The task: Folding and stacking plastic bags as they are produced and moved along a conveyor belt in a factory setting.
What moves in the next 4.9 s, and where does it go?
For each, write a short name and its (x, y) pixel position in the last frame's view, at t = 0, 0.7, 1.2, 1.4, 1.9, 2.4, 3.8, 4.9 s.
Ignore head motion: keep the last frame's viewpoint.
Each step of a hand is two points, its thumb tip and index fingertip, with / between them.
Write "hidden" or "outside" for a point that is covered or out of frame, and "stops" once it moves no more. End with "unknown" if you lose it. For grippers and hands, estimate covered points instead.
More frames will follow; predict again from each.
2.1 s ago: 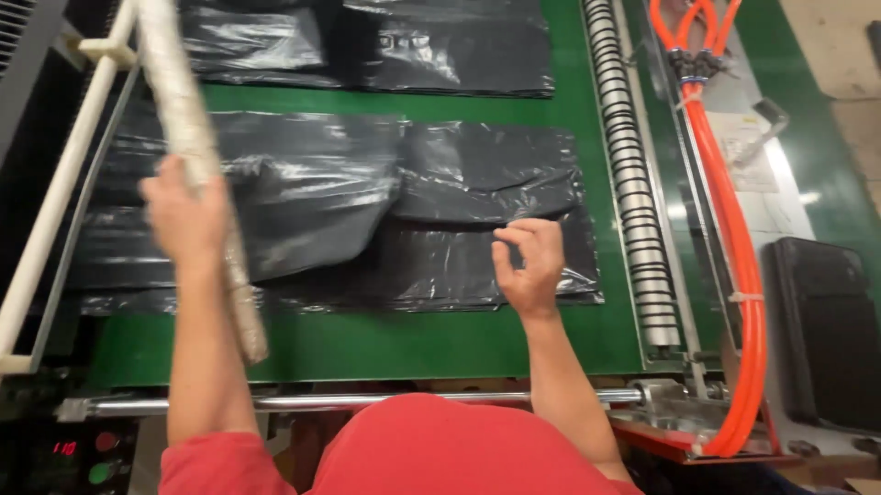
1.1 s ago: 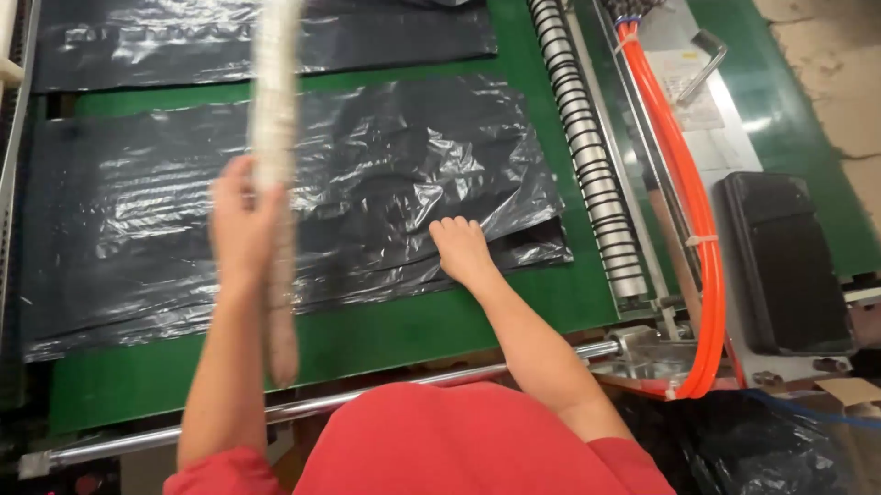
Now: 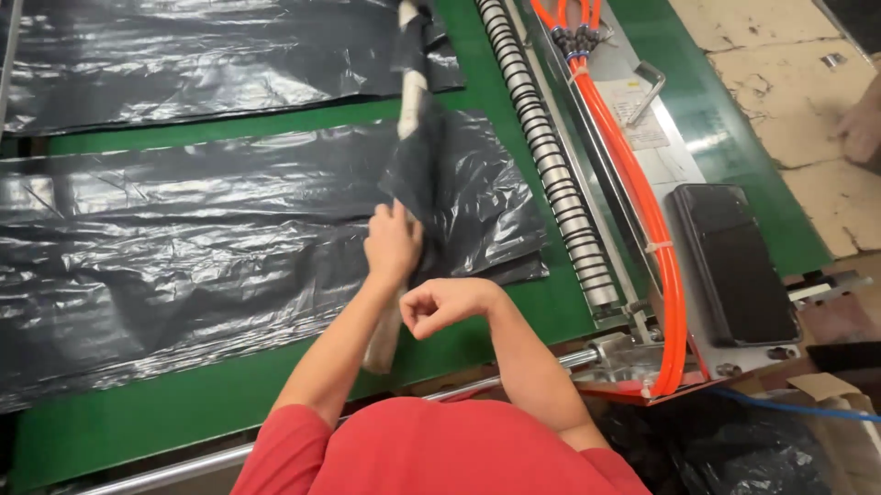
long white wrapped stick: (405, 172) (182, 193) (14, 241) (228, 177) (407, 175) (139, 201) (218, 191) (191, 189)
left hand: (414, 227)/(400, 213) (191, 228)/(162, 202) (48, 260)/outside (248, 218)/(217, 200) (404, 228)/(388, 201) (163, 258)/(127, 234) (224, 224)/(196, 196) (196, 228)/(170, 208)
right hand: (413, 339)/(412, 334) (418, 294)/(415, 279) (412, 245)/(423, 254) (443, 243)/(454, 255) (461, 229)/(470, 227) (432, 276)/(439, 272) (391, 302)/(378, 287) (378, 284)/(380, 272)

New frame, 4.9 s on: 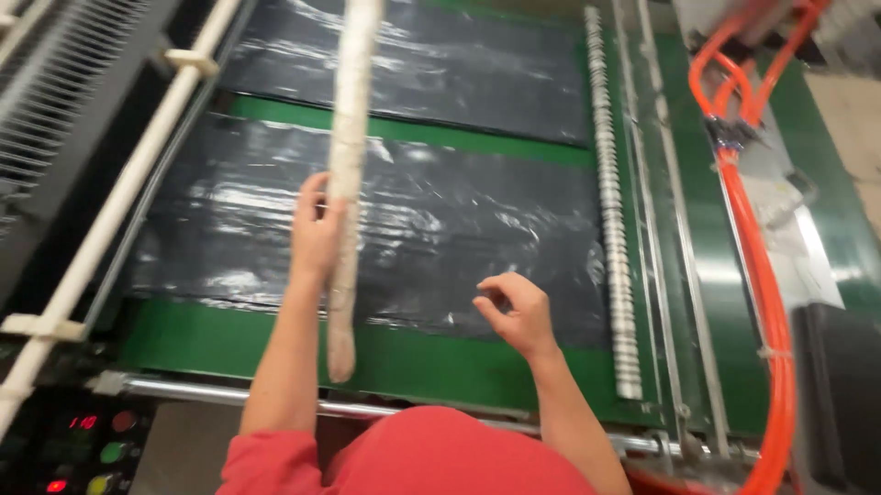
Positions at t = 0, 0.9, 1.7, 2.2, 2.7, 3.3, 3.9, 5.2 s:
long white wrapped stick: (346, 165) (301, 155) (230, 147) (469, 177) (497, 205) (231, 176) (141, 181) (341, 145)
left hand: (338, 198)/(324, 175) (306, 196)/(291, 171) (246, 184)/(211, 157) (447, 227)/(444, 209) (478, 237)/(471, 209) (227, 205)/(213, 180) (154, 191)/(118, 185) (337, 187)/(324, 159)
right hand: (473, 295)/(479, 285) (470, 301)/(473, 273) (483, 281)/(484, 286) (481, 301)/(501, 317) (460, 323)/(471, 320) (463, 330)/(464, 317) (553, 261)/(559, 252) (516, 296)/(542, 289)

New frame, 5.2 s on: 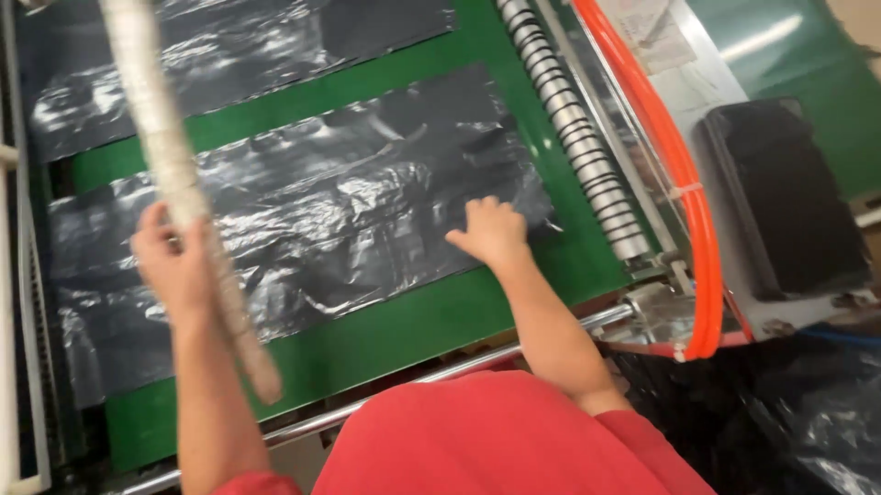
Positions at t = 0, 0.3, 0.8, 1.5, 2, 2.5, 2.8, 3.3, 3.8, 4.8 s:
long white wrapped stick: (176, 179) outside (229, 163) (337, 152) (11, 282) (296, 157) (410, 149) (306, 163) (338, 157) (395, 148)
left hand: (201, 223)/(168, 203) (31, 311)/outside (252, 215)/(224, 203) (344, 194)/(320, 171) (53, 313)/outside (311, 206)/(289, 189) (410, 201)/(401, 175) (310, 203)/(286, 177) unknown
right hand: (447, 234)/(472, 214) (428, 228)/(438, 206) (393, 275)/(403, 266) (430, 269)/(438, 240) (420, 221)/(418, 205) (421, 217)/(430, 213) (441, 215)/(450, 204) (449, 236)/(464, 216) (383, 277)/(380, 265) (434, 236)/(442, 208)

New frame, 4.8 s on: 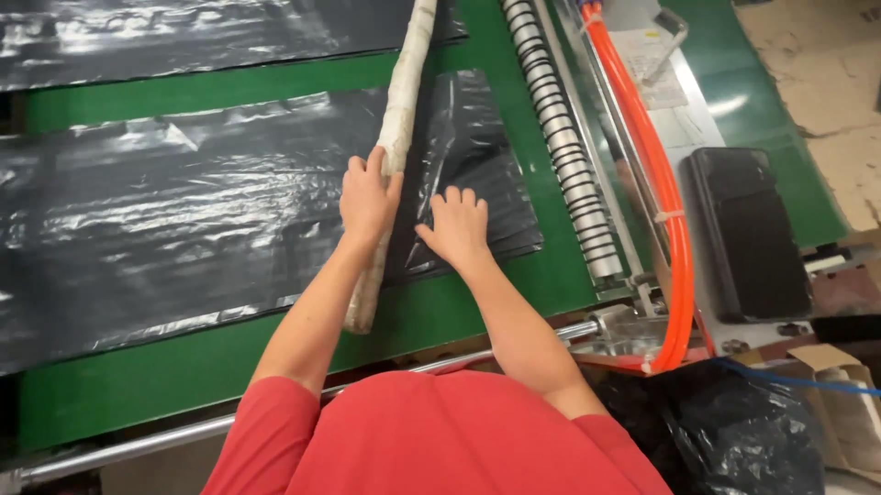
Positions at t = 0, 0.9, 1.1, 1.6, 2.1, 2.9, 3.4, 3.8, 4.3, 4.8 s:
long white wrapped stick: (395, 138) outside (191, 153) (406, 161) (280, 141) (282, 140) (379, 147) (47, 167) (114, 166) (384, 142)
black plastic bag: hidden hidden hidden hidden hidden hidden hidden hidden (187, 204) (274, 214)
left hand: (395, 175)/(377, 150) (17, 225)/outside (216, 192)/(180, 171) (410, 218)/(399, 190) (282, 180)/(256, 152) (290, 187)/(268, 167) (382, 191)/(365, 165) (79, 202)/(25, 180) (148, 198)/(104, 180) (392, 182)/(374, 154)
right hand: (420, 230)/(432, 204) (333, 313)/(313, 263) (344, 301)/(340, 258) (350, 279)/(364, 257) (406, 239)/(418, 204) (400, 266)/(416, 242) (398, 220)/(402, 189) (396, 247)/(400, 203) (415, 215)/(417, 203) (444, 211)/(461, 198)

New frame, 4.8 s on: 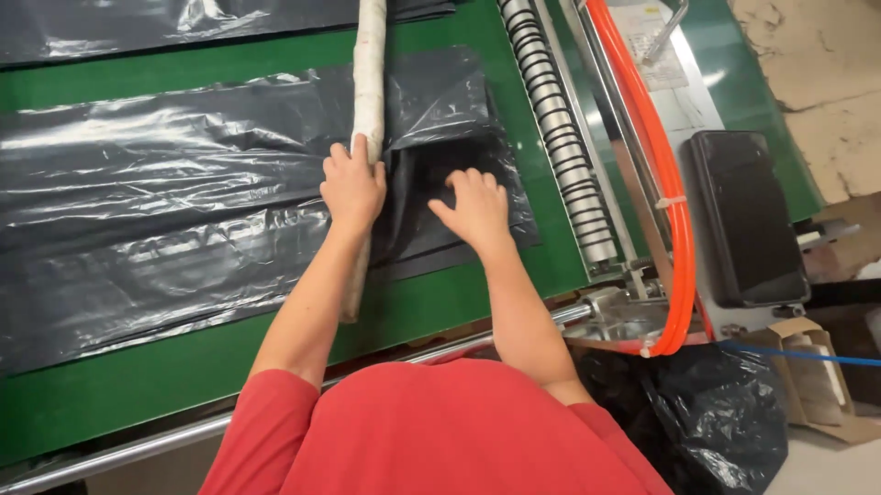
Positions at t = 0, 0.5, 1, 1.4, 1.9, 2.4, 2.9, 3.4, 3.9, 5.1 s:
long white wrapped stick: (368, 127) (184, 143) (267, 130) (315, 122) (352, 122) outside (105, 149) (391, 143) (241, 158) (114, 143)
left hand: (378, 169)/(357, 140) (202, 181)/(167, 151) unknown
right hand: (434, 198)/(450, 185) (458, 151)/(467, 146) (488, 196)/(513, 152) (377, 239)/(373, 211) (378, 190)/(383, 152) (375, 205)/(388, 159) (393, 220)/(399, 199) (412, 196)/(420, 193) (406, 206)/(426, 188) (376, 195)/(387, 188)

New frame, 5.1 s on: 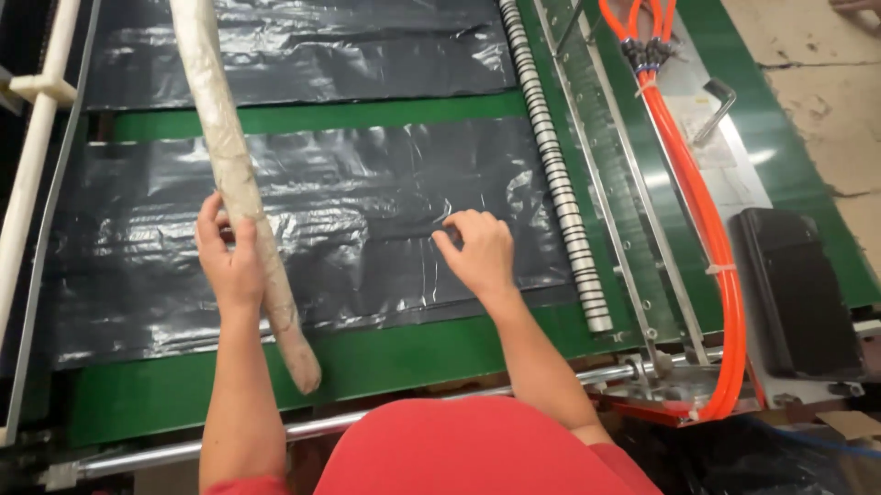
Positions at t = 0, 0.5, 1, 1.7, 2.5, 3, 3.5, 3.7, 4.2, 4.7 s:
long white wrapped stick: (234, 172) (231, 176) (223, 182) (138, 153) (384, 166) (131, 231) outside (1, 280) (372, 169) (369, 170)
left hand: (245, 219)/(214, 194) (238, 223)/(214, 202) (233, 222)/(207, 205) (182, 211)/(141, 190) (377, 210)/(361, 180) (134, 259)/(110, 237) outside (13, 270)/outside (369, 207)/(355, 185) (368, 202)/(353, 177)
right hand: (437, 236)/(446, 230) (442, 250)/(450, 230) (437, 262)/(441, 237) (420, 262)/(424, 262) (439, 277)/(436, 258) (440, 286)/(436, 278) (449, 252)/(451, 241) (464, 240)/(467, 236) (459, 235)/(470, 235) (447, 264)/(458, 235)

